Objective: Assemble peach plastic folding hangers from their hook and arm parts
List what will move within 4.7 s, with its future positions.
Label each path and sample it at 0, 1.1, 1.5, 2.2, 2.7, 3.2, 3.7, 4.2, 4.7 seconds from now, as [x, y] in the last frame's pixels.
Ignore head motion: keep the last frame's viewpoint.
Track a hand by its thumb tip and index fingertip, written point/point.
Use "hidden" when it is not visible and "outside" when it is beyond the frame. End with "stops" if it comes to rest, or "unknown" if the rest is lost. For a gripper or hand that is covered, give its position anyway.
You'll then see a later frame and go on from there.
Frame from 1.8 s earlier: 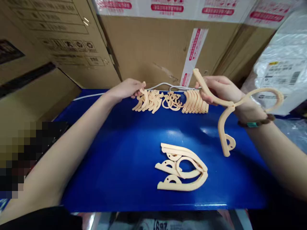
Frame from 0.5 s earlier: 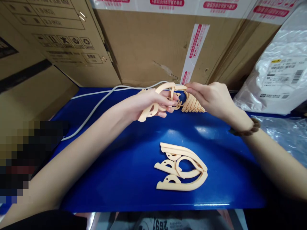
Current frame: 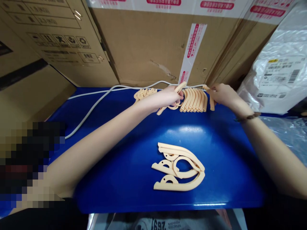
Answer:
peach plastic folding hanger: [175, 96] [180, 93] [187, 75] [212, 100] [199, 76] [181, 86] [209, 85] [194, 94] hidden
peach plastic hanger hook: hidden hidden [168, 82] [174, 94] hidden hidden hidden hidden hidden
left hand: [181, 102]/[183, 96] [191, 67]/[190, 88] [174, 71]/[174, 82] [175, 90]/[175, 97] [180, 77]/[182, 91] [179, 86]/[182, 93] [149, 83]/[151, 91] [149, 92]/[146, 89] [165, 161]/[168, 143]
right hand: [207, 91]/[208, 97] [196, 78]/[190, 93] [192, 76]/[192, 81] [204, 69]/[196, 73] [220, 66]/[224, 63] [189, 91]/[185, 88] [202, 76]/[201, 81] [192, 99]/[189, 97] [193, 103]/[187, 102]

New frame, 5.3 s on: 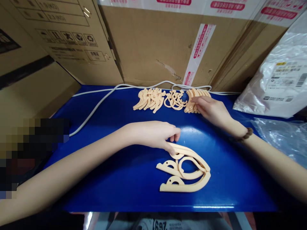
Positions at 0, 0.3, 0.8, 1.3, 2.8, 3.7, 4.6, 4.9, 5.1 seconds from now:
peach plastic folding hanger: [189, 172] [189, 172] [189, 172] [189, 172] [192, 165] [229, 113] [179, 74] [177, 86] [175, 91]
left hand: [180, 152]/[177, 143] [189, 115]/[189, 100] [188, 113]/[192, 98] [187, 113]/[192, 96] [176, 140]/[174, 139] [167, 78]/[161, 88] [175, 83]/[182, 84] [182, 99]/[189, 93] [179, 108]/[186, 102]
right hand: [198, 105]/[190, 102] [202, 100]/[197, 95] [193, 109]/[191, 99] [192, 109]/[191, 99] [181, 142]/[185, 142] [192, 82]/[189, 94] [207, 75]/[217, 69] [193, 87]/[192, 83] [189, 90]/[188, 89]

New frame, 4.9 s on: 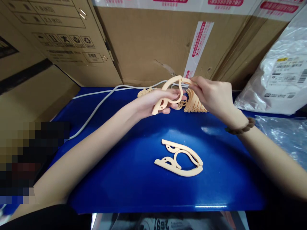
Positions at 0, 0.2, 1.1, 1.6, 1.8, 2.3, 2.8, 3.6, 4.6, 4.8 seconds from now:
peach plastic folding hanger: [176, 86] [174, 91] [173, 103] [173, 100] [168, 103] [184, 86] [211, 99] [204, 68] [209, 81] [209, 95]
peach plastic hanger hook: hidden hidden hidden hidden hidden [165, 89] [174, 87] hidden hidden hidden
left hand: [181, 99]/[189, 93] [178, 108]/[185, 101] [181, 110]/[180, 105] [182, 96]/[182, 102] [178, 83]/[178, 97] [167, 73]/[160, 89] [172, 82]/[167, 95] [176, 75]/[178, 95] [154, 79]/[155, 87] [149, 87]/[148, 87]
right hand: [192, 86]/[192, 83] [188, 89]/[187, 88] [198, 89]/[199, 92] [197, 87]/[197, 89] [190, 78]/[186, 92] [183, 85]/[183, 88] [197, 76]/[191, 85] [230, 58]/[240, 52] [207, 77]/[205, 80] [206, 89]/[205, 89]

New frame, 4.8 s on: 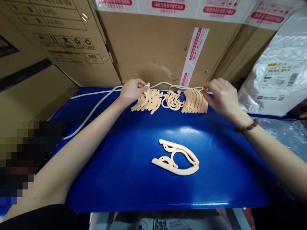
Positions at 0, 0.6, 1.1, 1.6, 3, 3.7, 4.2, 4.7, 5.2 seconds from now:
peach plastic folding hanger: [177, 158] [177, 159] [186, 137] [196, 127] [179, 76] [173, 101] [174, 100] [172, 99] [165, 105]
peach plastic hanger arm: hidden hidden hidden hidden hidden [194, 91] [206, 98] [204, 98] hidden
left hand: [147, 88]/[146, 88] [168, 153]/[172, 146] [180, 127]/[174, 128] [180, 96]/[173, 109] [171, 82]/[178, 89] [173, 113]/[178, 104] [177, 108]/[178, 104] [176, 107]/[179, 101] [175, 84]/[172, 100]
right hand: [202, 91]/[201, 90] [200, 104]/[195, 103] [188, 114]/[185, 113] [190, 103]/[186, 99] [209, 74]/[219, 68] [196, 88]/[195, 93] [204, 95]/[205, 90] [202, 95]/[202, 90] [196, 83]/[191, 92]

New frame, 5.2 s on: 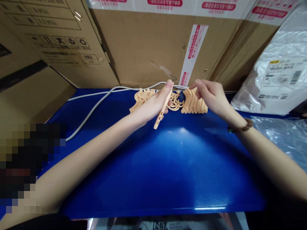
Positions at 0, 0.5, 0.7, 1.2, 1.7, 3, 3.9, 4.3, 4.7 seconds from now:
peach plastic folding hanger: [164, 106] [173, 105] [183, 95] [202, 108] [216, 105] [181, 89] [206, 96] [204, 100] hidden
peach plastic hanger hook: hidden hidden [165, 99] [173, 100] [164, 105] hidden hidden hidden hidden
left hand: [174, 84]/[171, 100] [174, 84]/[169, 99] [174, 83]/[165, 101] [175, 95]/[167, 104] [163, 102]/[159, 108] [180, 93]/[182, 102] [149, 94]/[145, 91] [153, 95]/[151, 89] [178, 113]/[176, 111]
right hand: [195, 82]/[190, 92] [178, 95]/[179, 99] [183, 90]/[181, 93] [189, 94]/[185, 95] [203, 71]/[194, 78] [189, 92]/[187, 93] [208, 93]/[205, 92] [207, 104]/[202, 101] [206, 104]/[199, 100]

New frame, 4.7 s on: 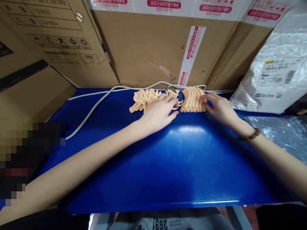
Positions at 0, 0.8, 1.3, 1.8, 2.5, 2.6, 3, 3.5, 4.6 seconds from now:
left hand: [177, 112]/[176, 109] [172, 133]/[172, 118] [170, 134]/[167, 117] [171, 138]/[169, 119] [171, 138]/[170, 119] [172, 139]/[170, 119] [172, 138]/[170, 120] stops
right hand: [204, 103]/[198, 100] [177, 130]/[172, 119] [175, 136]/[172, 119] [175, 135]/[173, 119] [175, 135]/[173, 119] [175, 135]/[173, 119] [176, 137]/[172, 120] stops

